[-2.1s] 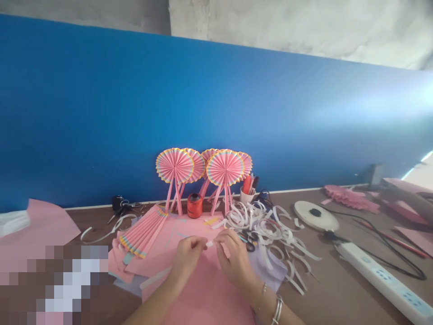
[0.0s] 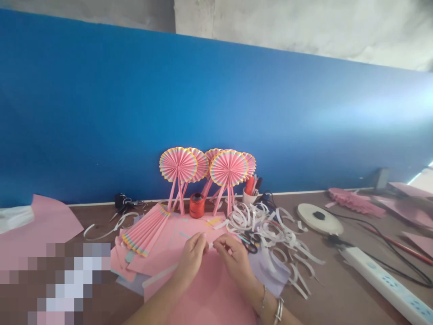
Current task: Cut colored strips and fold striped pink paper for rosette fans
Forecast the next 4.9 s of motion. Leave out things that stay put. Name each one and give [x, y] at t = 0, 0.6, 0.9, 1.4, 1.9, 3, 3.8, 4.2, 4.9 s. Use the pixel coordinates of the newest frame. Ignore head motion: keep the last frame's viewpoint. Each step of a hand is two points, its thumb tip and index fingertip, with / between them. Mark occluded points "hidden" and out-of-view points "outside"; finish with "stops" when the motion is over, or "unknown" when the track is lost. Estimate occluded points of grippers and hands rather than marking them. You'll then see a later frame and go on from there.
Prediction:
pink paper sheet with taped edge: [205, 292] [206, 290] [209, 291] [207, 298] [202, 305] [216, 313] [199, 305] stops
white tape strip: hidden hidden hidden hidden hidden hidden [262, 215] [208, 212] [201, 214]
left hand: [205, 234]/[204, 251] [209, 236]/[210, 239] [195, 224]/[194, 238] [196, 261]/[200, 239] [203, 257]/[201, 256] [196, 296]/[209, 271] [200, 314]/[207, 287] [197, 246]/[202, 220] [188, 229]/[187, 236]
right hand: [216, 242]/[216, 251] [227, 233]/[225, 244] [236, 227]/[236, 235] [232, 231]/[230, 232] [231, 228]/[228, 231] [218, 255]/[204, 249] [263, 222]/[260, 222] [209, 229]/[205, 229] [203, 237]/[209, 249]

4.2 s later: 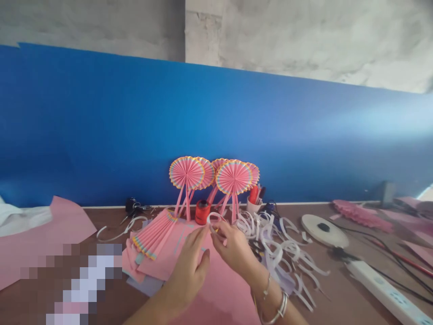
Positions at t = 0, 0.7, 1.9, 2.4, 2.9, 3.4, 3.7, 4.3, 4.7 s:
white tape strip: [214, 218] [208, 220] [205, 259] [206, 262] [205, 246] [206, 232] [207, 229] [199, 232] [186, 261]
left hand: [203, 250]/[209, 225] [196, 233]/[195, 240] [167, 259]/[166, 259] [167, 264]/[166, 267] [173, 248]/[169, 250] [175, 228]/[170, 234] [174, 227]/[170, 231] [179, 233]/[182, 235] [167, 231]/[165, 234]
right hand: [215, 234]/[212, 234] [210, 241]/[215, 254] unknown

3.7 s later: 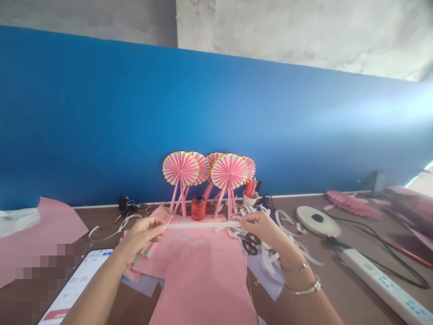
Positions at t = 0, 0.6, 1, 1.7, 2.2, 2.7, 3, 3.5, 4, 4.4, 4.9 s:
white tape strip: [202, 225] [193, 230] [179, 260] [196, 228] [202, 257] [202, 264] stops
left hand: [168, 225]/[165, 229] [172, 232]/[176, 234] [158, 230]/[157, 233] [164, 227]/[162, 230] [172, 258]/[168, 264] [166, 268]/[162, 274] [166, 270]/[163, 274] [167, 269]/[164, 275] [166, 271]/[164, 275] [167, 270]/[164, 277] [166, 272]/[163, 278]
right hand: [243, 224]/[254, 231] [245, 211]/[256, 221] unknown

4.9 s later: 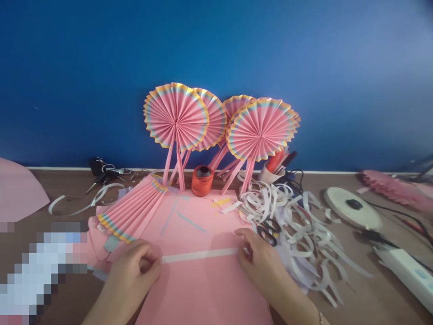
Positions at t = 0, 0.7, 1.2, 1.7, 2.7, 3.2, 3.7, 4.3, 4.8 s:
pink paper sheet with taped edge: [202, 292] [202, 292] [202, 292] [203, 304] [231, 312] [210, 278] [225, 292] [227, 305] [230, 312]
white tape strip: [200, 255] [201, 255] [202, 253] [200, 261] [249, 262] [213, 231] [240, 244] [261, 251] [267, 255]
left hand: [156, 262]/[152, 269] [154, 262]/[154, 264] [155, 256]/[160, 247] [162, 273]/[164, 264] [191, 253]/[196, 256] [162, 236]/[162, 242] [185, 232]/[186, 243] [192, 243]/[191, 249] [193, 255]/[196, 260]
right hand: [248, 253]/[235, 236] [248, 250]/[243, 229] [255, 244]/[245, 233] [245, 257]/[240, 255] [211, 262]/[206, 256] [266, 215]/[263, 226] [211, 240]/[212, 251] [203, 241]/[198, 249] [206, 245]/[200, 250]

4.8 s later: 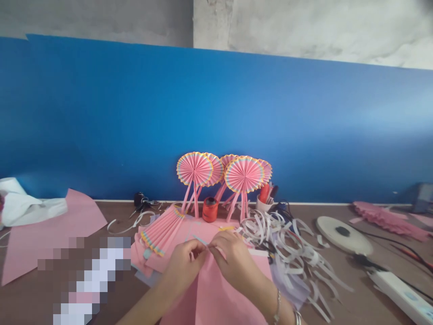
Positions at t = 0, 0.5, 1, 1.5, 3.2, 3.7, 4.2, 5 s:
pink paper sheet with taped edge: [230, 292] [225, 295] [238, 294] [241, 294] [217, 253] [211, 254] [212, 240] [215, 288]
white tape strip: [252, 253] [254, 254] [255, 255] [257, 256] [282, 218] [277, 217] hidden hidden
left hand: [205, 253]/[207, 259] [205, 251]/[208, 258] [207, 248]/[209, 258] [207, 250]/[210, 259] [186, 228]/[184, 236] [185, 224]/[184, 232] [180, 225]/[180, 230] [204, 244]/[204, 248]
right hand: [213, 247]/[210, 251] [216, 250]/[209, 242] [212, 246]/[209, 254] [214, 247]/[209, 255] [315, 215]/[312, 216] [280, 218]/[280, 219] [238, 223]/[237, 227] [219, 247]/[208, 241]

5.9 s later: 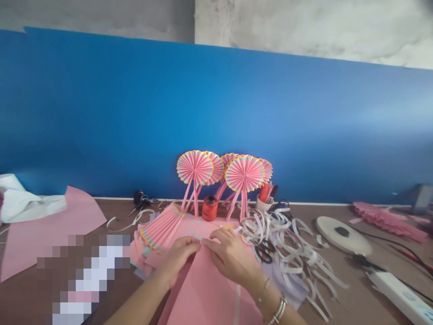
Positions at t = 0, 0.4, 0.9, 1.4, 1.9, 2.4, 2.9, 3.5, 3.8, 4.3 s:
pink paper sheet with taped edge: [210, 287] [205, 285] [208, 284] [215, 285] [213, 288] [215, 296] [215, 302] stops
left hand: [203, 245]/[201, 249] [198, 240]/[197, 244] [202, 241]/[202, 242] [186, 266]/[197, 243] [191, 256]/[202, 251] [195, 264]/[206, 267] [188, 247]/[197, 243] [182, 238]/[191, 233] [189, 245]/[199, 239] [178, 238]/[185, 226]
right hand: [213, 249]/[200, 242] [213, 254]/[198, 237] [220, 249]/[216, 254] [243, 258]/[243, 260] [244, 267]/[249, 268] [225, 272]/[214, 274] [228, 275]/[223, 282] [225, 252]/[218, 257] [219, 255]/[218, 259] [223, 256]/[220, 254]

